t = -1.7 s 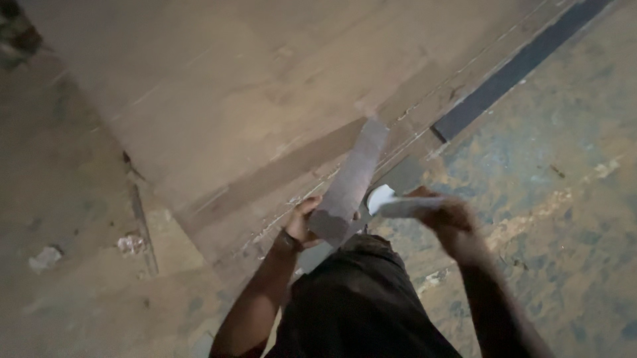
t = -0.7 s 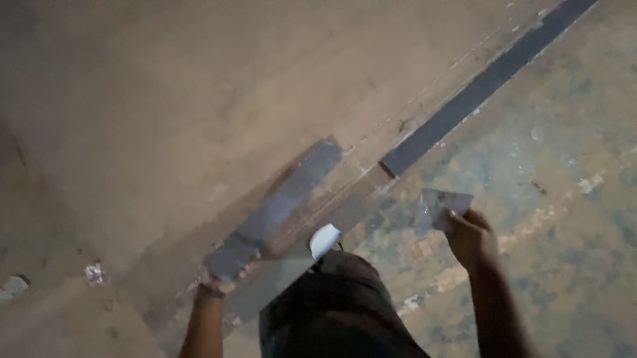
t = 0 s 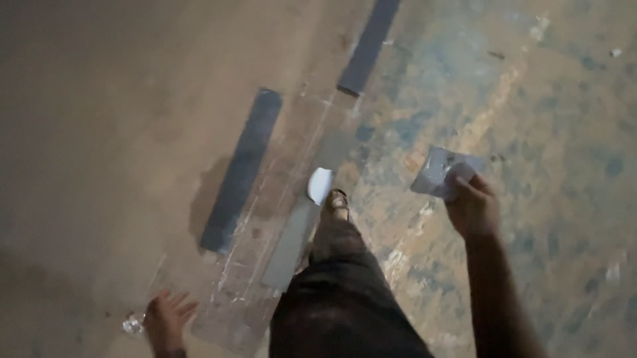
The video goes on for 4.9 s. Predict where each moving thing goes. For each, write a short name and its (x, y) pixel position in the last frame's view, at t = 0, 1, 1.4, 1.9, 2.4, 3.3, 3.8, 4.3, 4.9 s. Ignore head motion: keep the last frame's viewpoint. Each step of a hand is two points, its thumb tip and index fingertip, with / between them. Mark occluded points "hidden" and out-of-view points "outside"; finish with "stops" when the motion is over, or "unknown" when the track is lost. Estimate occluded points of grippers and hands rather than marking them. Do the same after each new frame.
white square spreader card: (448, 174) (460, 177) (472, 169) (446, 143) (301, 155) (293, 155) (286, 143) (309, 129) (274, 199)
left hand: (161, 291)/(173, 285) (201, 268)/(208, 267) (228, 261)/(229, 257) (266, 316)/(270, 301) (212, 309)/(209, 305) (201, 293)/(190, 293) (206, 288)/(202, 287) (251, 288)/(262, 289) (251, 266)/(260, 270)
right hand: (465, 169)/(458, 156) (468, 186)/(468, 178) (482, 178)/(480, 165) (457, 149)/(454, 142) (307, 159)/(303, 152) (301, 158)/(299, 155) (294, 152)/(290, 142) (315, 132)/(310, 128) (286, 200)/(279, 188)

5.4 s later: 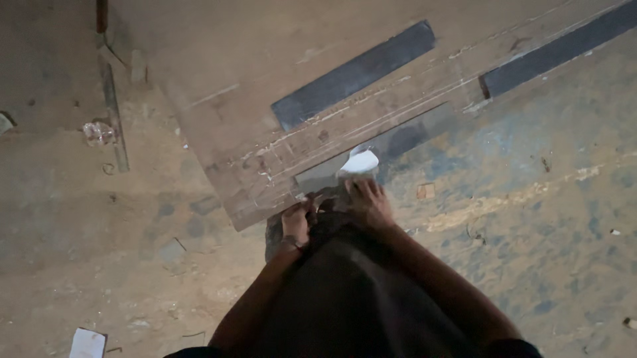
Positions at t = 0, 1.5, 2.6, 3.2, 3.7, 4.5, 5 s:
white square spreader card: (358, 177) (385, 142) (339, 170) (343, 196) (338, 185) (342, 193) (348, 175)
left hand: (308, 202)/(312, 212) (304, 209)/(307, 217) (306, 207)/(310, 211) (316, 206)/(319, 214) (315, 206)/(322, 210) stops
right hand: (345, 210)/(350, 184) (398, 146)/(395, 144) (342, 191)/(346, 186) (344, 221)/(339, 203) (349, 189)/(347, 176) (331, 223)/(332, 193) (349, 181)/(345, 170)

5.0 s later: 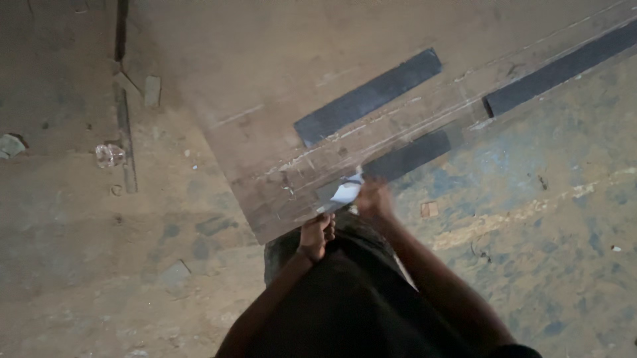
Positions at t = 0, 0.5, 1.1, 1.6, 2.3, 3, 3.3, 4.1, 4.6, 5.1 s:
dark grey laminate strip: (391, 165) (391, 165) (391, 165) (391, 165) (391, 165) (391, 165) (391, 165) (391, 165) (391, 165) (370, 188)
white square spreader card: (356, 185) (340, 192) (336, 202) (364, 171) (349, 166) (337, 171) (333, 188) (337, 185) (338, 188) (315, 199)
left hand: (328, 214)/(333, 216) (335, 223)/(338, 217) (312, 218)/(321, 218) (313, 219)/(319, 218) (290, 283)/(296, 282) (291, 234)/(288, 228) (288, 237)/(296, 237) (290, 232)/(295, 234) (287, 225)/(291, 224) (297, 217)/(303, 214)
right hand: (358, 190)/(354, 180) (346, 194)/(341, 192) (339, 221)/(333, 202) (371, 182)/(369, 177) (351, 177)/(355, 172) (340, 187)/(343, 183) (336, 199)/(336, 191) (343, 195)/(344, 190) (342, 197)/(343, 190) (317, 210)/(313, 206)

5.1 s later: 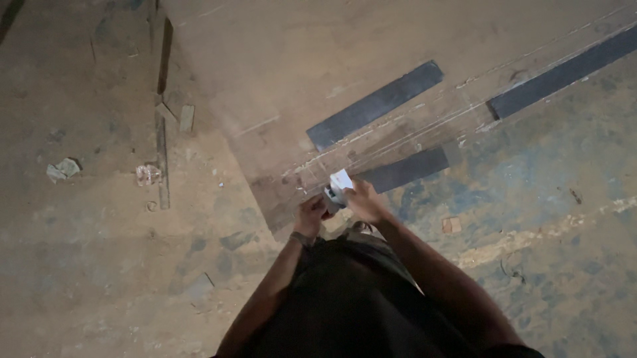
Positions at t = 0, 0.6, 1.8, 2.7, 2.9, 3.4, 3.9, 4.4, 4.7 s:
dark grey laminate strip: (394, 175) (394, 185) (379, 150) (330, 98) (323, 72) (353, 95) (335, 110) (315, 110) (304, 111)
white square spreader card: (341, 182) (343, 210) (396, 239) (395, 208) (398, 211) (432, 196) (394, 203) (415, 171) (415, 161)
left hand: (324, 202)/(330, 201) (308, 191)/(338, 206) (367, 184)/(389, 175) (373, 159)/(342, 128) (371, 157)/(342, 127) (368, 155)/(370, 135) (356, 137)/(360, 130) (355, 127)/(357, 115) (356, 132)/(351, 115)
right hand: (344, 191)/(340, 189) (351, 212)/(345, 207) (383, 245)/(402, 223) (401, 226)/(397, 209) (396, 230)/(394, 217) (435, 201)/(433, 195) (408, 208)/(395, 198) (411, 188)/(407, 183) (413, 172)/(412, 162)

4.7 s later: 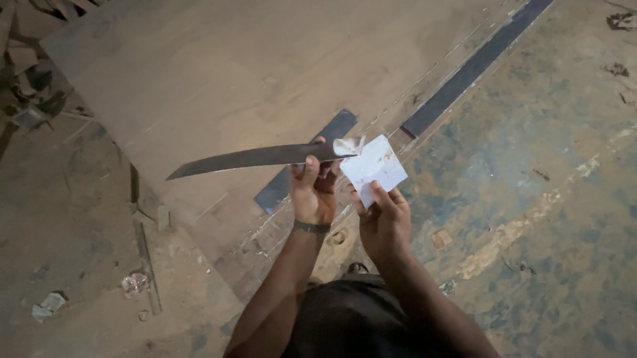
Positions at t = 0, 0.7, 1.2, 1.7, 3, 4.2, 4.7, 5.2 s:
dark grey laminate strip: (264, 156) (300, 136) (300, 157) (301, 176) (285, 162) (288, 180) (298, 171) (267, 205)
white square spreader card: (373, 170) (358, 197) (360, 211) (406, 230) (355, 236) (386, 211) (378, 209) (424, 180)
left hand: (312, 160)/(305, 147) (321, 204)/(337, 187) (321, 199)/(337, 182) (310, 207)/(325, 188) (307, 224)/(311, 188) (287, 230)/(308, 198) (294, 220)/(317, 194) (300, 220)/(300, 203)
right hand: (374, 180)/(371, 172) (387, 193)/(367, 193) (375, 215)/(363, 208) (412, 230)/(403, 231) (373, 238)/(359, 238) (391, 219)/(381, 217) (386, 220)/(380, 217) (430, 190)/(424, 176)

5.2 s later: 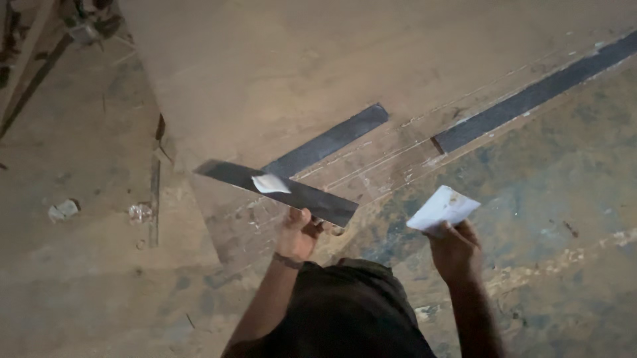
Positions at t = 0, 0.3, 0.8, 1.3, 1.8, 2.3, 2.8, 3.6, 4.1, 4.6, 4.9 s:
dark grey laminate strip: (279, 190) (281, 193) (287, 202) (307, 208) (298, 189) stops
white square spreader card: (443, 211) (440, 202) (434, 187) (439, 189) (417, 183) (493, 223) (463, 229) (372, 225) (309, 263) (318, 231) (344, 226)
left hand: (305, 214)/(311, 197) (318, 207)/(319, 197) (338, 215)/(332, 215) (367, 210)/(367, 206) (360, 288)/(360, 288) (351, 296)/(355, 290) (380, 275)/(377, 265) (355, 241)/(360, 245) (296, 272)/(296, 274) (307, 253)/(311, 252) (330, 256)/(337, 254)
right hand: (447, 223)/(445, 207) (443, 218)/(440, 205) (440, 203)/(435, 180) (450, 200)/(444, 178) (429, 201)/(424, 190) (494, 242)/(493, 232) (462, 246)/(458, 238) (371, 251)/(364, 246) (405, 299)/(420, 291) (408, 270)/(401, 277) (354, 254)/(346, 244)

